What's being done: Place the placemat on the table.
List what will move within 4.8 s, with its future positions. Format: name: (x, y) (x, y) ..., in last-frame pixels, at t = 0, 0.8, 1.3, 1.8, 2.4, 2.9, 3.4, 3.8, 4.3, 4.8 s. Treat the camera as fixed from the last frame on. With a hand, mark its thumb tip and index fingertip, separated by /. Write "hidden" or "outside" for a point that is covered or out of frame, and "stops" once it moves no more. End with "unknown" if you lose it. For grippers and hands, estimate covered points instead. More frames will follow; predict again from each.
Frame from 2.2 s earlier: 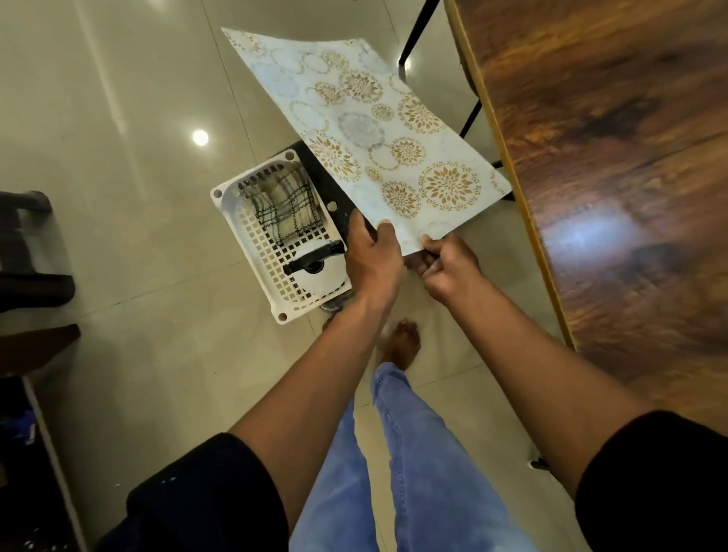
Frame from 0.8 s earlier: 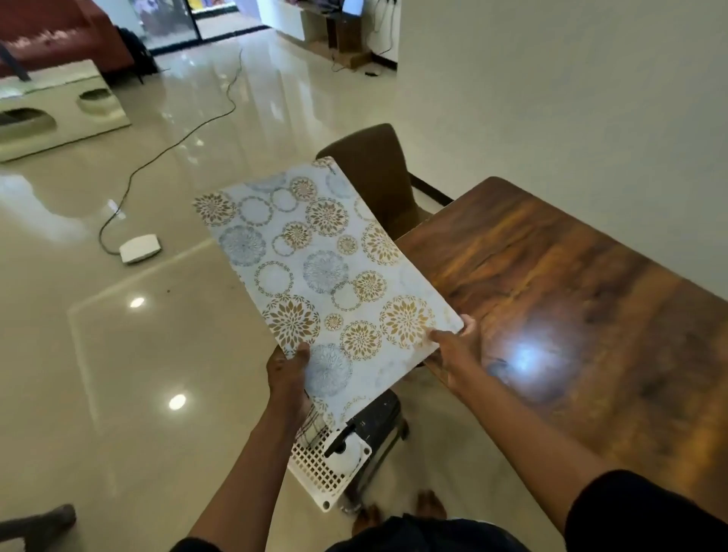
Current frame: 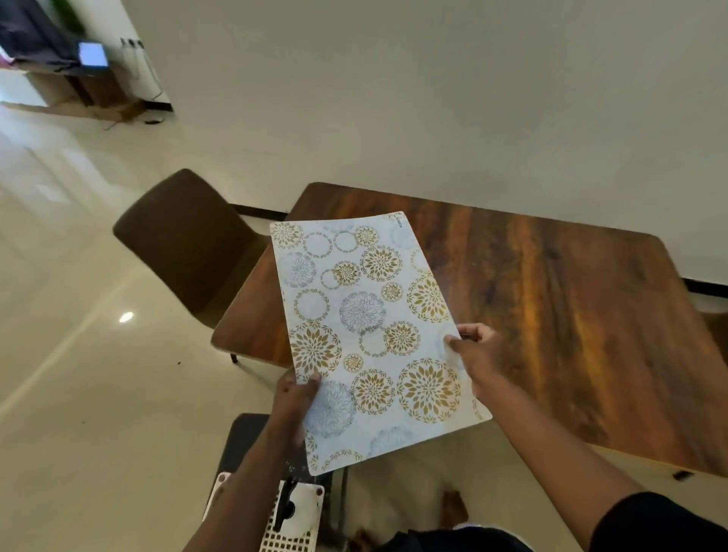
white placemat with gold and gray floral circles: (366, 324) (504, 302) (573, 301) (624, 302) (703, 333) (655, 341) (641, 345) (634, 344) stops
white placemat with gold and gray floral circles: hidden hidden (506, 272) (529, 270) (518, 267) (568, 281) (569, 298) (572, 300) stops
left hand: (317, 376)/(323, 372) (447, 325)/(449, 316) (499, 317)/(510, 307) (492, 291)/(498, 283) (457, 268)/(473, 258) (510, 285)/(522, 277) (519, 302)/(520, 294) (525, 306)/(524, 296) (530, 305)/(536, 295) (530, 304)/(531, 296)
right hand: (447, 339)/(453, 332) (615, 333)/(621, 331) (695, 345)/(695, 334) outside outside outside outside outside outside outside

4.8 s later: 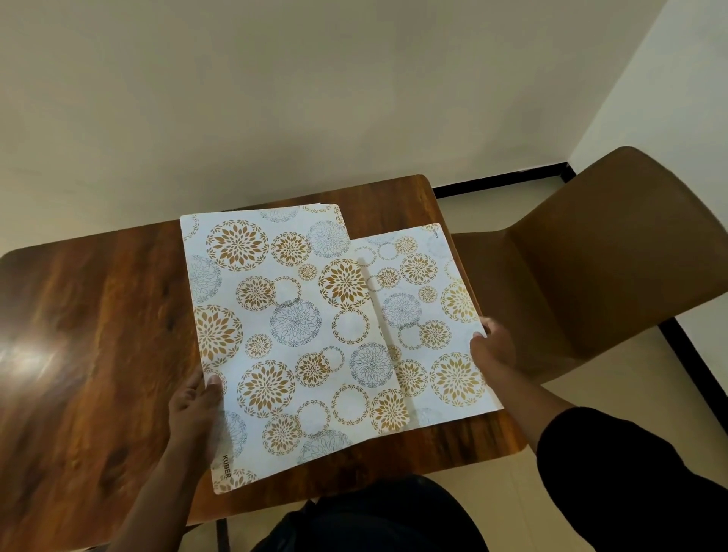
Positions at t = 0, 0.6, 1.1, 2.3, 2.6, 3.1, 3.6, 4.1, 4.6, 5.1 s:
white placemat with gold and gray floral circles: (292, 331) (295, 334) (299, 332) (297, 339) (296, 344) (232, 345) (104, 371) outside outside outside
left hand: (218, 379)/(225, 361) (221, 383)/(227, 365) (224, 383)/(231, 365) (224, 394)/(231, 377) (224, 398)/(230, 382) (160, 411)/(167, 390) (7, 441)/outside outside outside (31, 469)/outside
right hand: (478, 331)/(479, 322) (478, 364)/(489, 347) (457, 366)/(487, 349) (442, 355)/(461, 340) (375, 318)/(389, 344) (313, 323)/(303, 312) (195, 345)/(186, 332) (90, 369)/(72, 360) (59, 377)/(45, 368) (57, 390)/(66, 383)

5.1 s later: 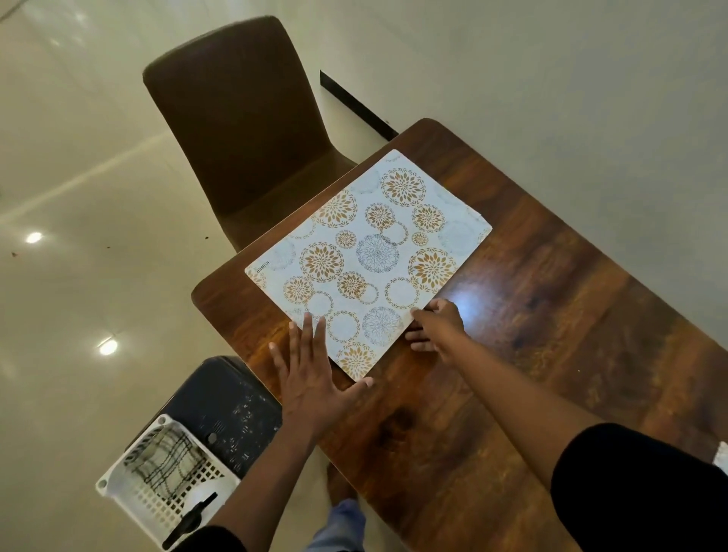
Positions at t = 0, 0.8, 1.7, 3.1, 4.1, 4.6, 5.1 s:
left hand: (372, 374)/(321, 317) (370, 373)/(323, 314) (365, 365)/(320, 311) (366, 367)/(332, 313) (363, 358)/(331, 314) stops
right hand: (415, 309)/(422, 310) (439, 311)/(444, 254) (439, 313)/(442, 253) (441, 312)/(444, 252) (438, 313)/(442, 249) (439, 314)/(442, 248) (444, 312)/(447, 263)

